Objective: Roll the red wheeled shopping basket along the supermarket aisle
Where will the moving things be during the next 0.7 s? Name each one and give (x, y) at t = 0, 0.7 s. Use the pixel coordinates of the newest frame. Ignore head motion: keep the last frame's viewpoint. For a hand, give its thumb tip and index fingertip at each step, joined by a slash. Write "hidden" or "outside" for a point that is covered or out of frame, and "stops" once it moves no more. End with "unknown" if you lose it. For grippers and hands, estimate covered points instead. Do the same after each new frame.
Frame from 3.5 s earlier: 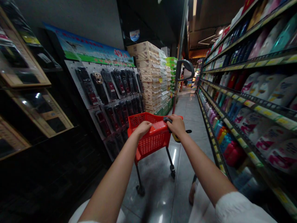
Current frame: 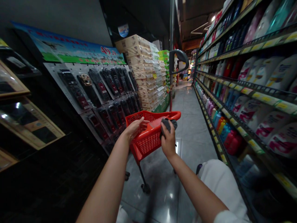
gray and yellow cleaning cloth: (168, 125) (178, 118)
left hand: (145, 117)/(150, 123) (155, 125)/(152, 121)
right hand: (166, 134)/(162, 122) (178, 122)/(177, 112)

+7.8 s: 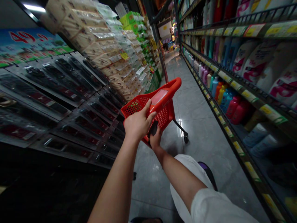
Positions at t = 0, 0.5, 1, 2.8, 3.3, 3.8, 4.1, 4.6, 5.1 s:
red wheeled shopping basket: (151, 115) (147, 118) (145, 119) (140, 118) (137, 121) (136, 120) (136, 118) (132, 120) (130, 122)
gray and yellow cleaning cloth: hidden (151, 135) (161, 131) hidden (152, 151) (137, 147) (132, 139) (150, 131) (150, 114)
left hand: (155, 112)/(147, 101) (152, 115)/(144, 103) (145, 120)/(139, 108) (129, 119)/(138, 117) (130, 121)/(140, 119) (128, 120)/(139, 119) (128, 120)/(138, 118) (128, 120)/(138, 117) (128, 123)/(138, 124)

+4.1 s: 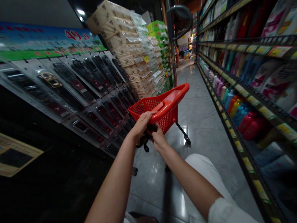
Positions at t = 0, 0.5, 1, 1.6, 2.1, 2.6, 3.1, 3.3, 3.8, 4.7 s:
red wheeled shopping basket: (157, 113) (154, 113) (153, 114) (156, 115) (154, 117) (154, 117) (158, 117) (159, 118) (159, 121) (155, 128)
gray and yellow cleaning cloth: (148, 131) (167, 127) (169, 111) (182, 105) (172, 118) (174, 121) (200, 109) (204, 106) (205, 109) (206, 103)
left hand: (152, 113)/(158, 113) (152, 113)/(158, 112) (152, 115)/(158, 118) (152, 118)/(158, 120) (154, 117)/(163, 116) (158, 121)/(159, 117) (182, 116)/(178, 112) (180, 120)/(180, 114) (182, 115)/(177, 116) (179, 111)/(184, 112)
right hand: (146, 131)/(150, 121) (170, 121)/(169, 115) (173, 121)/(165, 110) (183, 115)/(181, 99) (175, 127)/(168, 115) (176, 129)/(169, 116) (200, 118)/(197, 104) (205, 112)/(204, 98) (207, 118)/(199, 104) (206, 114)/(200, 101)

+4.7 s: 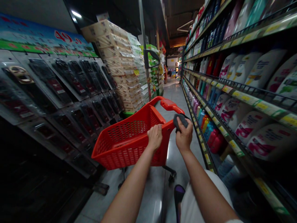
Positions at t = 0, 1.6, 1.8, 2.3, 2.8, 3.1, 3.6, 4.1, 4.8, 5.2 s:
red wheeled shopping basket: (135, 139) (131, 165) (136, 167) (137, 166) (133, 171) (131, 172) stops
gray and yellow cleaning cloth: (180, 121) (165, 126) (163, 128) (161, 130) (156, 115) (157, 120) (156, 116) (147, 108) (128, 113) (141, 110)
left hand: (159, 125)/(163, 127) (157, 155)/(157, 151) (133, 148)/(128, 138) (114, 145)/(105, 138) (109, 151)/(96, 145) (107, 152)/(95, 146) (106, 154)/(96, 148) (108, 155)/(97, 149) stops
right hand: (180, 130)/(176, 118) (159, 138)/(157, 128) (160, 138)/(156, 129) (160, 140)/(155, 138) (153, 119)/(151, 115) (153, 124)/(152, 122) (153, 118)/(152, 112) (145, 108)/(145, 108) (116, 118)/(113, 116) (135, 110)/(138, 110)

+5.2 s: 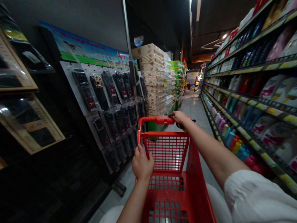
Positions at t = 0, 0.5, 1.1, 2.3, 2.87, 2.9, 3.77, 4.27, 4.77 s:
gray and yellow cleaning cloth: (175, 117) (155, 116) (146, 127) (157, 136) (179, 131) (180, 131) (189, 125) (192, 129) (181, 117)
right hand: (171, 116)/(172, 116) (148, 118)/(146, 118) (146, 130)/(140, 128) (145, 133)/(143, 132) (180, 135)/(174, 129) (182, 135)/(176, 128) (192, 133)/(189, 135) (198, 135)/(190, 138) (184, 121)/(179, 122)

